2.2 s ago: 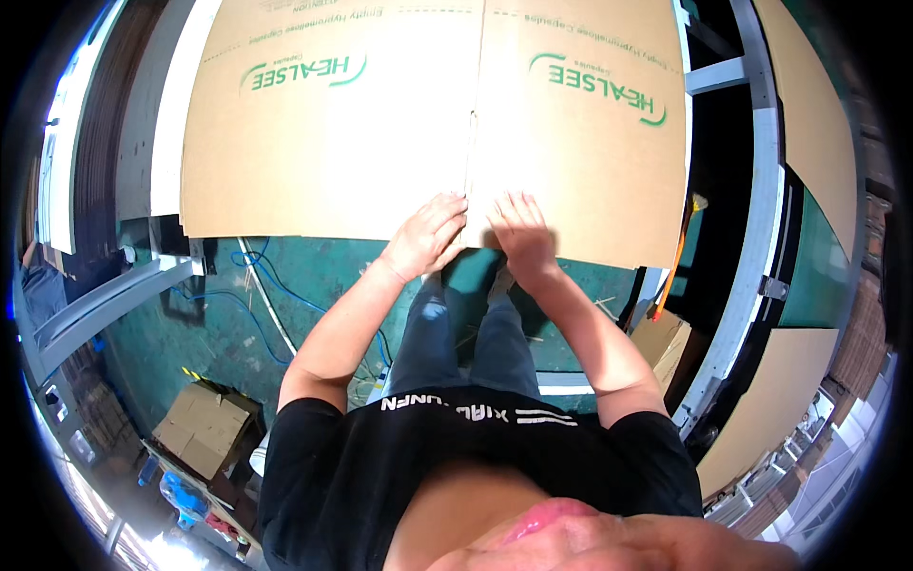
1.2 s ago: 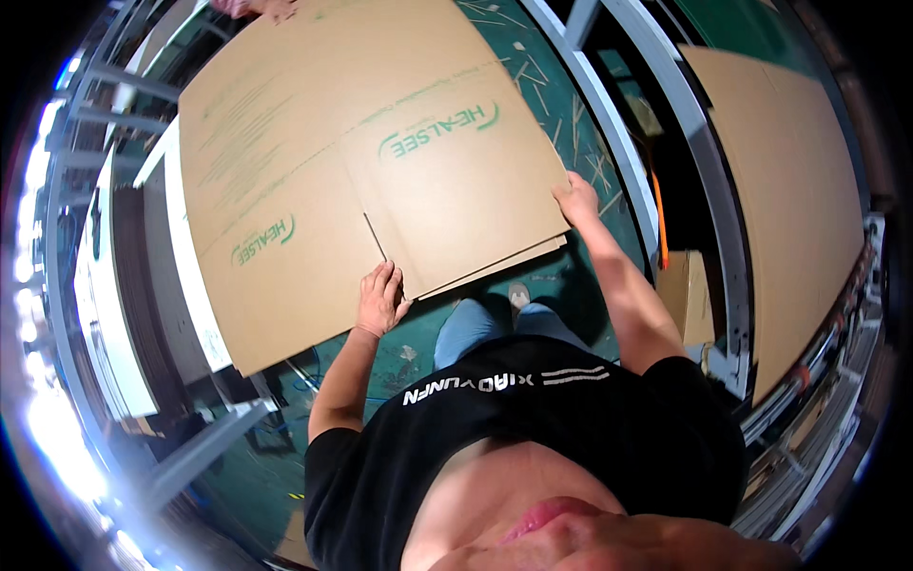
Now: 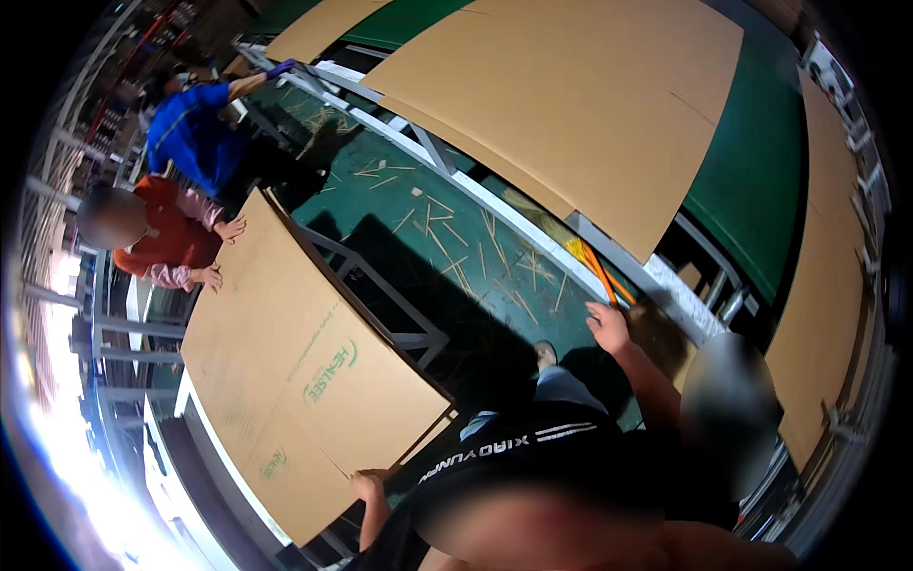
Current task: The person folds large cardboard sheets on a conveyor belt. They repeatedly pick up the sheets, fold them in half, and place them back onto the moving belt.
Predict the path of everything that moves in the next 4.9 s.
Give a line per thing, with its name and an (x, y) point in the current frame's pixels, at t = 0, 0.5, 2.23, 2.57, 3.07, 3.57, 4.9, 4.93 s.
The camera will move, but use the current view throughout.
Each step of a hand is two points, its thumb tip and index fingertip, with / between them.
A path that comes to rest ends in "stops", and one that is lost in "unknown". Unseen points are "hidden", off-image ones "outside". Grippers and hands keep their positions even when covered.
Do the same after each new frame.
large cardboard sheet with green HEALSEE print: (825, 285) (825, 285) (784, 306) (782, 212) (669, 102) (630, 117) (287, 478) (273, 500)
left hand: (361, 472)/(358, 471) (369, 398)/(374, 392) (563, 317)/(563, 319) (573, 274)/(589, 285) (569, 221)/(567, 217) (460, 278)/(449, 266) (397, 504)/(387, 494) (396, 505)/(386, 495)
right hand: (588, 319)/(588, 304) (609, 340)/(608, 325) (577, 383)/(568, 384) unknown

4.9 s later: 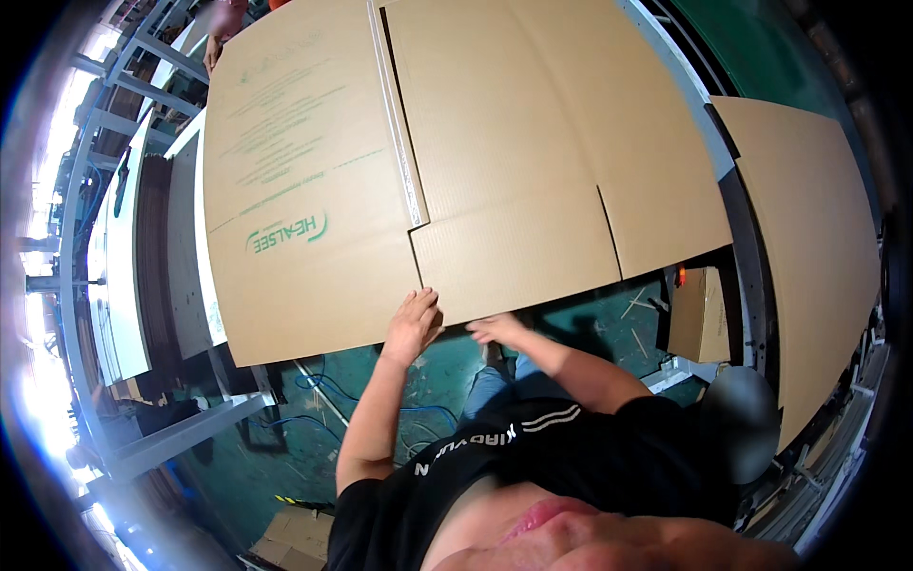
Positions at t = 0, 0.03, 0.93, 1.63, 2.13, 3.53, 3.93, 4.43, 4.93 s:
large cardboard sheet with green HEALSEE print: (442, 157) (446, 153) (405, 151) (312, 208) (320, 144) (292, 115) (280, 134) (330, 113) (325, 115)
left hand: (439, 328)/(438, 307) (438, 329)/(437, 308) (407, 297)/(408, 279) (416, 287)/(410, 267) (416, 289)/(407, 253) (388, 302)/(381, 273) (295, 316)/(295, 294) (309, 304)/(298, 281) (375, 336)/(359, 327)
right hand: (472, 327)/(469, 321) (497, 317)/(491, 310) (683, 185)/(700, 167) (436, 263)/(429, 249) (463, 273)/(439, 253) (539, 141)/(558, 152) (414, 201)/(437, 197) (455, 173)/(467, 159) (749, 165)/(752, 146)

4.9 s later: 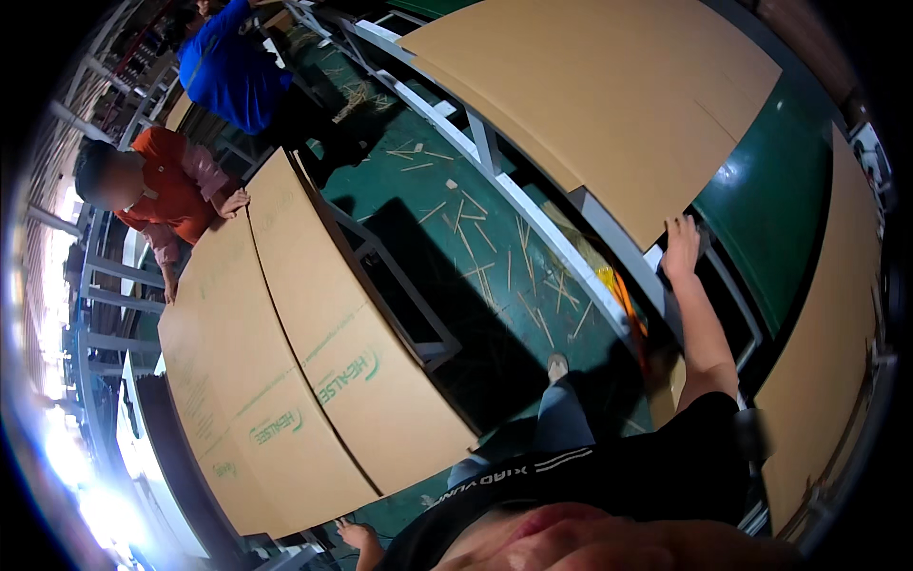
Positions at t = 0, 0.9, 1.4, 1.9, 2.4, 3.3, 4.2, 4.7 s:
large cardboard sheet with green HEALSEE print: (242, 385) (212, 481) stops
large cardboard sheet with green HEALSEE print: (830, 335) (830, 335) (743, 274) (696, 216) (626, 211) (583, 160) (299, 431) (321, 382)
left hand: (353, 525)/(341, 518) (427, 434)/(408, 409) (475, 407)/(479, 380) (487, 428)/(487, 405) (541, 384)/(542, 366) (471, 345)/(465, 333) (253, 550)/(250, 547) (374, 501)/(371, 492)
right hand: (671, 243)/(669, 216) (680, 236)/(686, 209) (765, 473)/(769, 474) (761, 409)/(756, 412) outside (704, 242)/(691, 237) (343, 535)/(345, 531) (365, 476)/(363, 467)

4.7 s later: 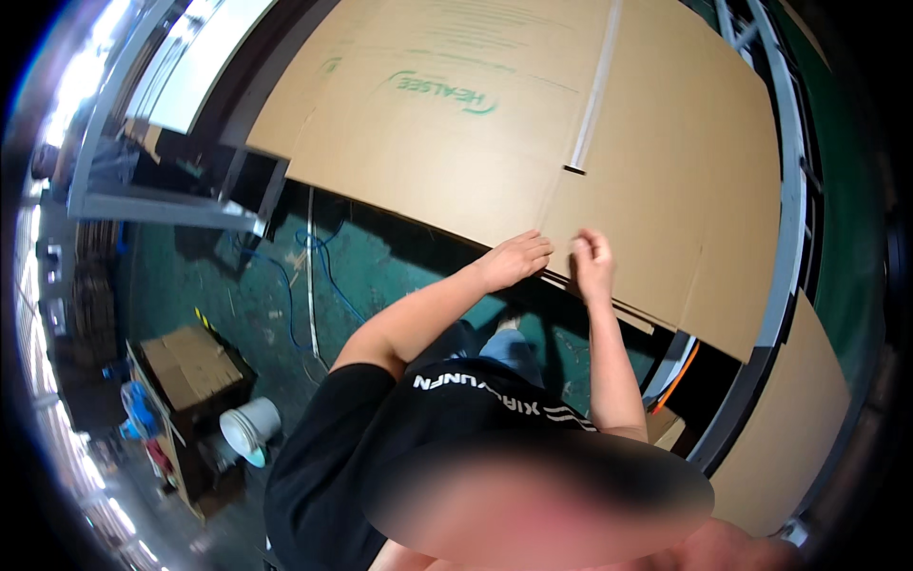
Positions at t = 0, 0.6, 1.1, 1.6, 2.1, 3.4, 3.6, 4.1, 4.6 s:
large cardboard sheet with green HEALSEE print: (549, 136) (507, 138) (493, 139) (502, 109) (505, 110) (500, 141) (533, 128) (629, 152) (641, 162)
left hand: (536, 272)/(548, 262) (562, 289)/(561, 289) (546, 286)/(547, 286) (534, 276)/(532, 275) (534, 275)/(533, 273) (538, 279)/(536, 278) (533, 267)/(538, 265) (514, 254)/(525, 251) (516, 257)/(523, 250)
right hand: (574, 247)/(575, 239) (615, 246)/(630, 230) (614, 239)/(629, 222) (602, 239)/(619, 222) (603, 241)/(618, 225) (609, 252)/(622, 237) (597, 244)/(615, 230) (743, 347)/(741, 351) (812, 320)/(835, 303)

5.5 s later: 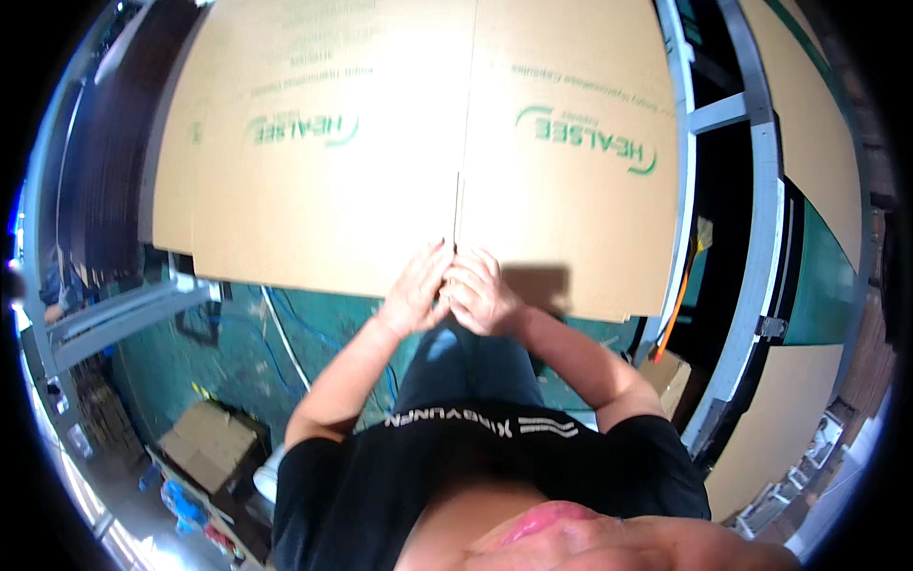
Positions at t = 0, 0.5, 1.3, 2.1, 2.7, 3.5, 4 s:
large cardboard sheet with green HEALSEE print: (449, 128) (482, 93) (491, 71) (662, 215) stops
large cardboard sheet with green HEALSEE print: (770, 421) (770, 421) (790, 346) (822, 432) (827, 293) (608, 261) (500, 163)
left hand: (451, 297)/(453, 254) (446, 296)/(458, 255) (401, 257)/(393, 239) (738, 294)/(730, 296) (759, 268)/(754, 250) (154, 297)/(161, 273) (396, 315)/(412, 290)
right hand: (460, 303)/(447, 290) (480, 303)/(471, 293) (710, 444)/(706, 450) unknown

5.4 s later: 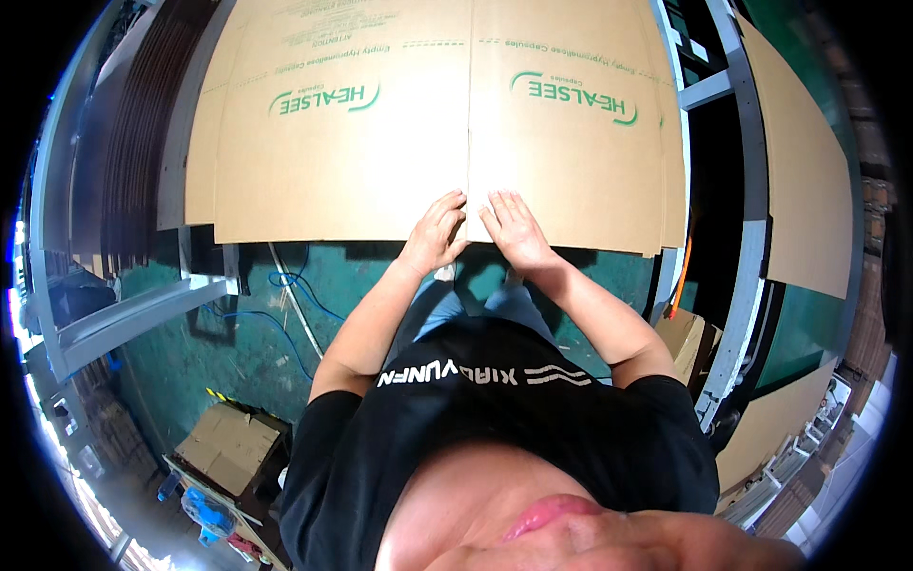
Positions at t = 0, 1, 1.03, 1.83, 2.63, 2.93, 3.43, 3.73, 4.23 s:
large cardboard sheet with green HEALSEE print: (456, 100) (468, 106) (467, 102) (464, 65) (487, 81) (432, 83) (431, 88) (417, 95) (404, 105)
left hand: (466, 242)/(462, 215) (466, 240)/(443, 189) (466, 240)/(444, 189) (458, 240)/(451, 183) (465, 240)/(452, 185) (470, 242)/(475, 213) (497, 257)/(498, 244) (502, 251)/(501, 245) (509, 249)/(507, 244)
right hand: (498, 237)/(483, 208) (469, 241)/(468, 233) (470, 241)/(467, 233) (474, 241)/(455, 210) (472, 239)/(459, 214) (592, 248)/(587, 221) (682, 258)/(700, 254) (561, 207)/(584, 190) (568, 200)/(593, 182)

